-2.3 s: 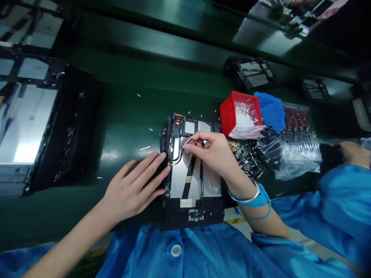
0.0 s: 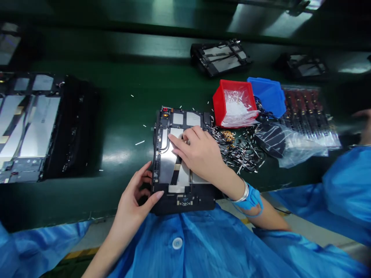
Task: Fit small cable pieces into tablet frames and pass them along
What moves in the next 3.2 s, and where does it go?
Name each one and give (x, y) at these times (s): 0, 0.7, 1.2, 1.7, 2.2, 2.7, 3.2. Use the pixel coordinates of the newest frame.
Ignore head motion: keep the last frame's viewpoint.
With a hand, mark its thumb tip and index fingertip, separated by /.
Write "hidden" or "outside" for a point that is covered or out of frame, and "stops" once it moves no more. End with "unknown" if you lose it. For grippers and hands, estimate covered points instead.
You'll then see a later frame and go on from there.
black tablet frame with silver panels: (183, 161) (181, 158) (152, 102) (122, 45) stops
thin black flex cable: (168, 144) (172, 132) hidden hidden hidden hidden hidden
thin black flex cable: hidden hidden (248, 143) (261, 140) (209, 135) (209, 127) (206, 128)
left hand: (160, 188)/(150, 164) (150, 178)/(153, 155) unknown
right hand: (174, 149)/(170, 136) (285, 140)/(273, 133) (249, 144)/(247, 146) (262, 139)/(258, 142) (212, 131)/(207, 133) (215, 124)/(208, 125) (224, 119)/(216, 122)

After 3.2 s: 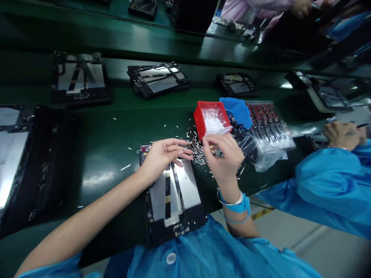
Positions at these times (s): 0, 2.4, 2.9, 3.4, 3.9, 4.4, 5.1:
black tablet frame with silver panels: (159, 79) (152, 71) (134, 174) (166, 187) stops
thin black flex cable: (190, 148) (223, 138) (221, 142) (154, 193) (138, 183) (139, 179) (141, 176)
left hand: (188, 150)/(189, 144) (134, 62)/(137, 68) (121, 227)/(110, 228) (156, 272)/(164, 274) (126, 218)/(129, 197) (136, 215)/(137, 191) (138, 215)/(144, 190)
right hand: (204, 141)/(197, 144) (218, 132)/(212, 133) (222, 138)/(227, 138) (150, 186)/(160, 176) (137, 176)/(138, 176) (140, 172)/(142, 173) (142, 170)/(142, 172)

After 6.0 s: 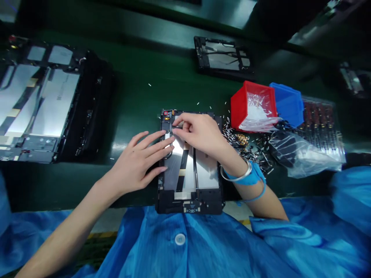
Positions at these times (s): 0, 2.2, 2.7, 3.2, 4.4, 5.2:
black tablet frame with silver panels: (190, 162) hidden outside stops
black tablet frame with silver panels: (223, 57) (223, 57) (223, 57) (223, 36) (189, 168) (189, 168)
thin black flex cable: hidden (278, 152) (283, 144) (303, 153) (236, 155) (232, 127)
right hand: (177, 131)/(176, 130) (288, 157)/(278, 153) (287, 145)/(278, 147) (310, 151)/(303, 154) (246, 151)/(243, 151) (241, 128)/(233, 127)

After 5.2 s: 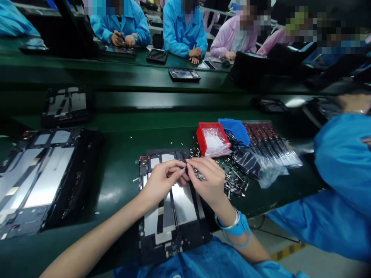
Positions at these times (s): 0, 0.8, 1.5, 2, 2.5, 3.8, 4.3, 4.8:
thin black flex cable: (185, 165) (174, 164) (174, 162) (176, 163) (172, 178) (132, 191) (142, 210) (147, 192)
left hand: (190, 173)/(189, 170) (180, 162)/(179, 163) (178, 163)/(179, 164) (177, 164)/(176, 165) (176, 181)/(173, 185) (128, 199)/(132, 189) (135, 212)/(137, 212) (127, 218)/(133, 205)
right hand: (191, 165)/(185, 165) (176, 165)/(172, 164) (177, 163)/(171, 163) (214, 143)/(207, 143) (178, 176)/(171, 179) (127, 184)/(132, 186) (145, 206)/(147, 207) (151, 194)/(153, 195)

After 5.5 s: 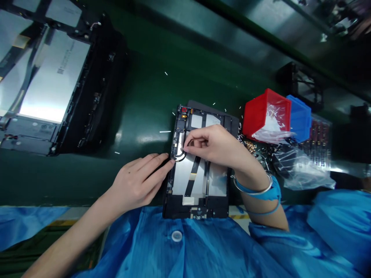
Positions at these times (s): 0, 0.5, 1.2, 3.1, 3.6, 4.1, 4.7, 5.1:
black tablet frame with silver panels: (198, 164) (198, 164) (198, 164) hidden (187, 19) outside stops
thin black flex cable: (183, 155) (185, 151) (185, 146) hidden (212, 9) hidden hidden hidden
thin black flex cable: hidden hidden hidden hidden (274, 162) (268, 151) (275, 147) (257, 149)
left hand: (159, 173)/(173, 163) (168, 177)/(179, 163) (169, 175)/(178, 166) unknown
right hand: (186, 147)/(187, 152) (189, 143)/(190, 145) (189, 141)/(190, 144) (288, 171)/(271, 159) (279, 168)/(273, 166) (274, 159)/(265, 157) (279, 146)/(275, 145) (269, 149)/(256, 148)

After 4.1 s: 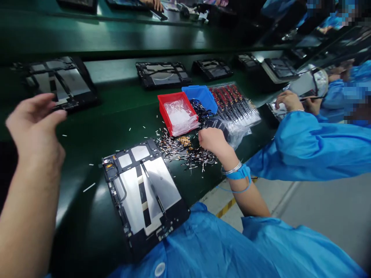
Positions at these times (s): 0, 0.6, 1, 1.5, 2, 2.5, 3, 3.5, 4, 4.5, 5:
black tablet frame with silver panels: (163, 74) (163, 74) (163, 74) (163, 74) (163, 74) (163, 74) (129, 80) (146, 82) (107, 184) (146, 194) (146, 194)
thin black flex cable: (198, 137) (166, 147) (158, 156) (150, 154) (146, 152) (144, 145) (159, 136) (167, 139) (180, 131) (116, 199) (109, 201)
left hand: (67, 104)/(52, 93) (163, 164)/(169, 163) (156, 159)/(163, 154) (154, 157)/(155, 142) (146, 153)/(144, 132) (139, 142)/(140, 128) (98, 77)/(96, 81) (117, 74)/(127, 82) (111, 244)/(123, 235) outside/(185, 265) (102, 242)/(103, 221)
right hand: (205, 140)/(200, 141) (166, 147)/(167, 145) (160, 153)/(157, 156) (153, 153)/(151, 157) (169, 125)/(165, 129) (150, 144)/(142, 148) (165, 138)/(157, 137) (168, 136)/(163, 140) (181, 125)/(185, 122) (107, 194)/(115, 183) (106, 191)/(104, 190)

